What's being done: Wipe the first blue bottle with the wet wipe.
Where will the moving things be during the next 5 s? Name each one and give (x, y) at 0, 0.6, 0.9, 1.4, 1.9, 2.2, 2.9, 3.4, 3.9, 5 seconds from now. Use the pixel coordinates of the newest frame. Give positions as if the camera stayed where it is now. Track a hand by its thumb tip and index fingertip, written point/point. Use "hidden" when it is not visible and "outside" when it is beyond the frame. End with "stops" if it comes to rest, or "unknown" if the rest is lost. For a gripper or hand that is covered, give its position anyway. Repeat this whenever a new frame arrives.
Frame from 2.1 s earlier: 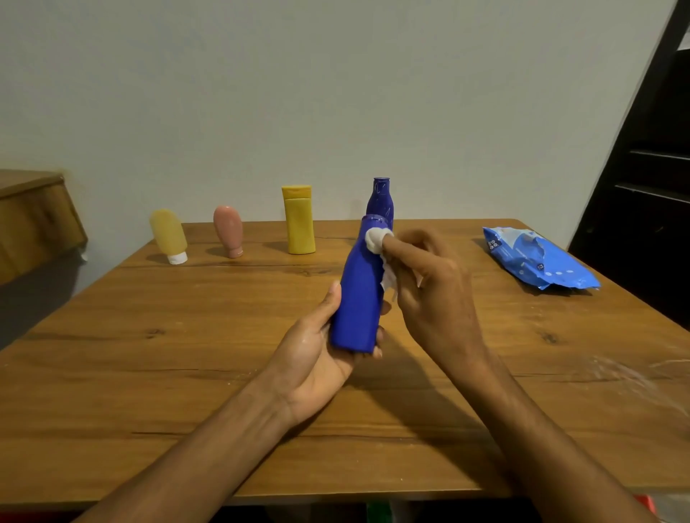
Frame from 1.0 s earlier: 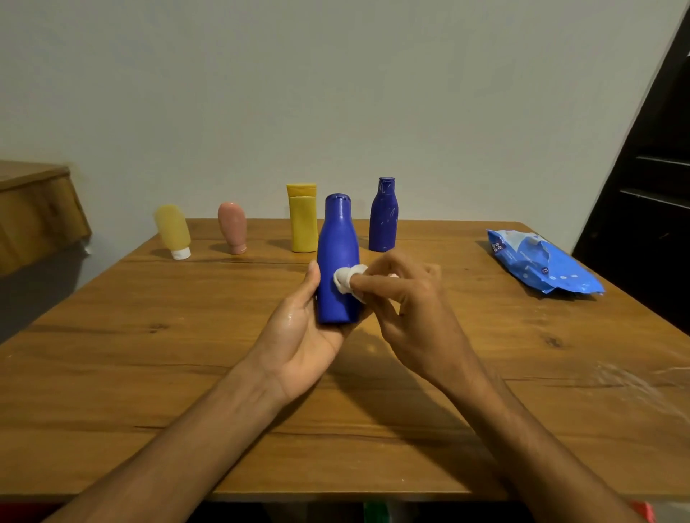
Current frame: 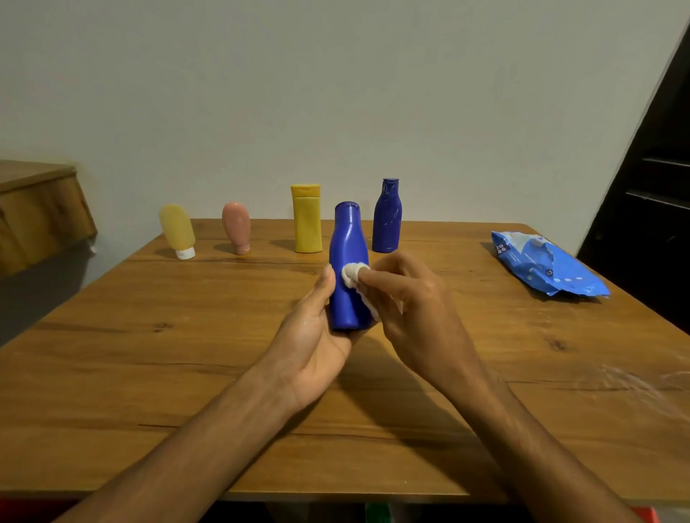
slim blue bottle: (346, 263) (368, 282) (370, 292) (351, 263) (322, 260) (324, 257) (321, 262) stops
white wet wipe: (354, 277) (377, 257) (370, 267) (345, 283) (376, 276) (381, 270) (351, 268) (359, 274) (341, 286) (363, 272)
left hand: (332, 271)/(358, 268) (352, 280)/(379, 271) (359, 287)/(379, 277) (331, 268)/(358, 265) (309, 253)/(335, 258) (306, 248)/(332, 252) (311, 243)/(339, 252) (313, 247)/(337, 254) (313, 245)/(342, 255) (310, 244)/(333, 247)
right hand: (357, 293)/(350, 273) (380, 270)/(377, 244) (377, 278)/(366, 258) (350, 305)/(340, 287) (376, 276)/(366, 253) (383, 265)/(376, 239) (356, 282)/(358, 255) (364, 279)/(365, 261) (351, 290)/(351, 273) (364, 269)/(369, 253)

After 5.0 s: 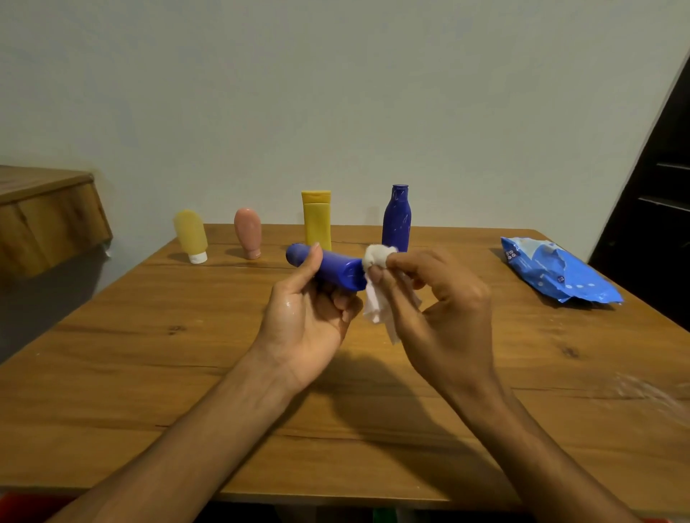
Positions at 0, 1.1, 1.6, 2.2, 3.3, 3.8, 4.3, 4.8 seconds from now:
slim blue bottle: (331, 267) (327, 267) (339, 261) (348, 268) (386, 291) (375, 303) (358, 304) (361, 304)
white wet wipe: (376, 278) (367, 294) (369, 294) (359, 315) (415, 257) (430, 259) (393, 283) (392, 280)
left hand: (324, 250)/(345, 253) (322, 250)/(345, 251) (344, 239)/(355, 256) (329, 247)/(376, 263) (387, 288)/(417, 291) (388, 334)/(388, 282) (373, 329)/(382, 276) (370, 328)/(376, 276)
right hand: (377, 275)/(382, 259) (369, 284)/(371, 272) (365, 281)/(368, 269) (351, 301)/(348, 289) (418, 240)/(426, 223) (425, 227)/(429, 207) (383, 280)/(379, 261) (381, 281)/(380, 265)

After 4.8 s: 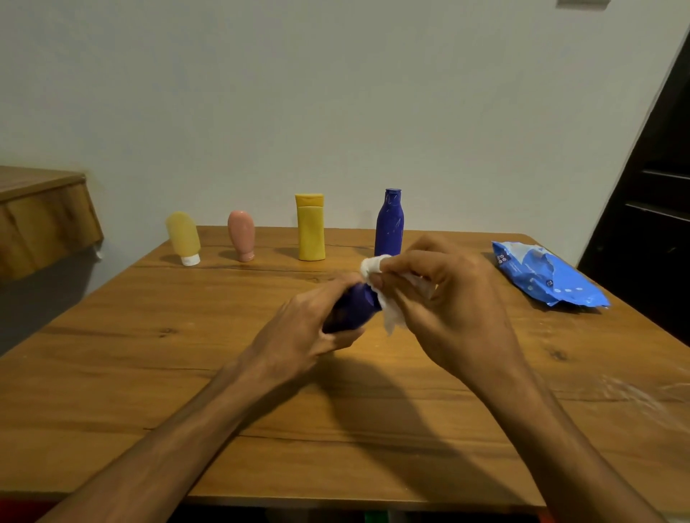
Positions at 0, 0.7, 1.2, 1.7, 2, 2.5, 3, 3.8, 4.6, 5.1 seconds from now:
slim blue bottle: (351, 307) (347, 299) (341, 298) (342, 306) (352, 313) (360, 320) (362, 324) (355, 303) (356, 283) (362, 272)
white wet wipe: (382, 284) (382, 279) (374, 292) (376, 298) (380, 311) (372, 303) (377, 304) (412, 291) (343, 298) (401, 280)
left hand: (361, 331)/(367, 280) (358, 325)/(357, 270) (352, 321)/(354, 264) (349, 326)/(352, 274) (348, 335)/(363, 282) (353, 336)/(368, 284) (358, 341)/(372, 289) (371, 328)/(347, 254) (365, 326)/(323, 226) (381, 293)/(358, 255)
right hand: (371, 284)/(370, 269) (374, 276)/(375, 261) (364, 287)/(364, 269) (369, 293)/(362, 273) (368, 295)/(358, 280) (372, 296)/(360, 291) (369, 297)/(367, 295) (404, 275)/(396, 266) (349, 338)/(344, 314) (396, 279)/(396, 264)

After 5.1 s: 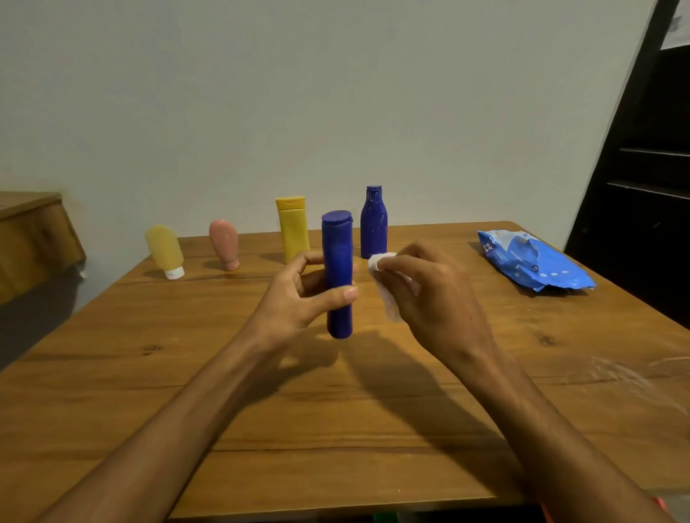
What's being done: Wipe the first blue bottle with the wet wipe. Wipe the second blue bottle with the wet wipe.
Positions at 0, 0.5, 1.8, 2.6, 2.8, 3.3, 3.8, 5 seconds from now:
slim blue bottle: (339, 274) (361, 246) (466, 247) (461, 248) stops
white wet wipe: (383, 278) (366, 314) (483, 282) (485, 286) (483, 286) (484, 288) (427, 297) (383, 270)
left hand: (362, 292)/(339, 256) (388, 258)/(360, 249) (465, 256)/(471, 245) (454, 258)/(473, 249) (458, 259)/(471, 250) (440, 258)/(455, 245) (378, 237)/(376, 248) (381, 244)/(367, 222)
right hand: (377, 277)/(376, 262) (363, 306)/(360, 289) (483, 258)/(482, 255) (481, 265)/(482, 260) (479, 266)/(480, 259) (480, 266)/(480, 259) (409, 275)/(409, 273) (383, 246)/(384, 244)

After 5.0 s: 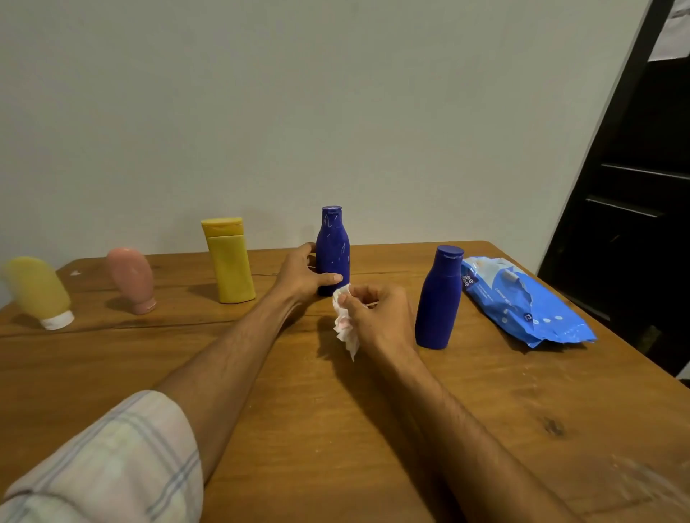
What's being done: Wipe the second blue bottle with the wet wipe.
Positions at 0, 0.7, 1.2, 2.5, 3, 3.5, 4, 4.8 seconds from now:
wide blue bottle: (333, 252) (279, 282) (222, 364) (194, 375) (222, 389) (238, 402) (257, 468) (273, 461)
white wet wipe: (344, 320) (330, 344) (285, 425) (243, 499) (219, 492) (215, 511) (259, 433) (265, 419)
left hand: (343, 277)/(326, 248) (307, 300)/(304, 269) (178, 341)/(258, 313) (156, 352)/(255, 335) (192, 371)/(291, 359) (217, 391)/(312, 364) (237, 420)/(346, 381) (249, 409)/(344, 381)
right hand: (345, 290)/(346, 285) (319, 301)/(325, 284) (274, 386)/(280, 346) (223, 497)/(222, 435) (208, 519)/(208, 446) outside/(208, 462) (237, 491)/(237, 423) (259, 479)/(261, 392)

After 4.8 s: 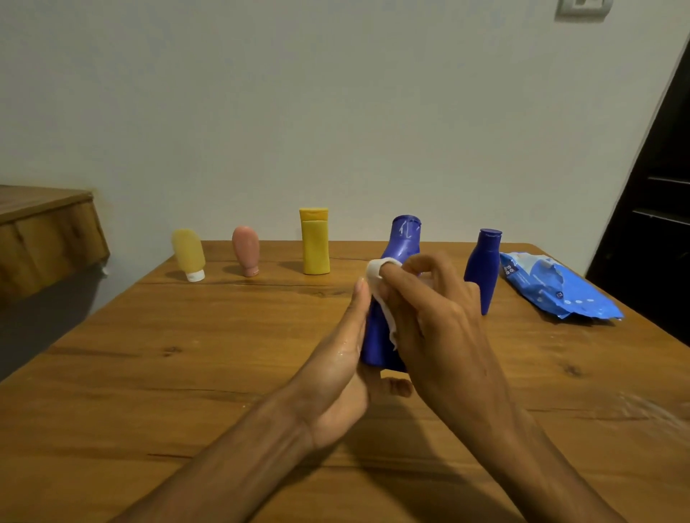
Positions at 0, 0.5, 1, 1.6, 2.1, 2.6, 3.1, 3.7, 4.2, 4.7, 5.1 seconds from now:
wide blue bottle: (383, 302) (377, 282) (370, 282) (355, 274) (365, 281) (366, 284) (384, 300) (397, 312) (399, 314) (387, 303) (387, 301)
white wet wipe: (378, 283) (375, 296) (381, 297) (379, 310) (384, 295) (382, 290) (401, 268) (414, 255) (419, 254) (409, 251) (420, 245)
left hand: (368, 281)/(415, 285) (362, 284)/(407, 288) (349, 277)/(401, 281) (339, 269)/(383, 276) (346, 276)/(393, 279) (350, 276)/(402, 281) (376, 293)/(411, 306) (389, 307)/(413, 318) (389, 306)/(417, 317) (370, 296)/(422, 312) (370, 296)/(428, 313)
right hand: (377, 306)/(374, 274) (372, 312)/(368, 285) (377, 302)/(368, 279) (371, 308)/(369, 287) (381, 293)/(382, 274) (383, 294)/(383, 276) (412, 276)/(402, 250) (424, 282)/(416, 248) (427, 277)/(423, 247) (422, 269)/(416, 244) (426, 263)/(425, 229)

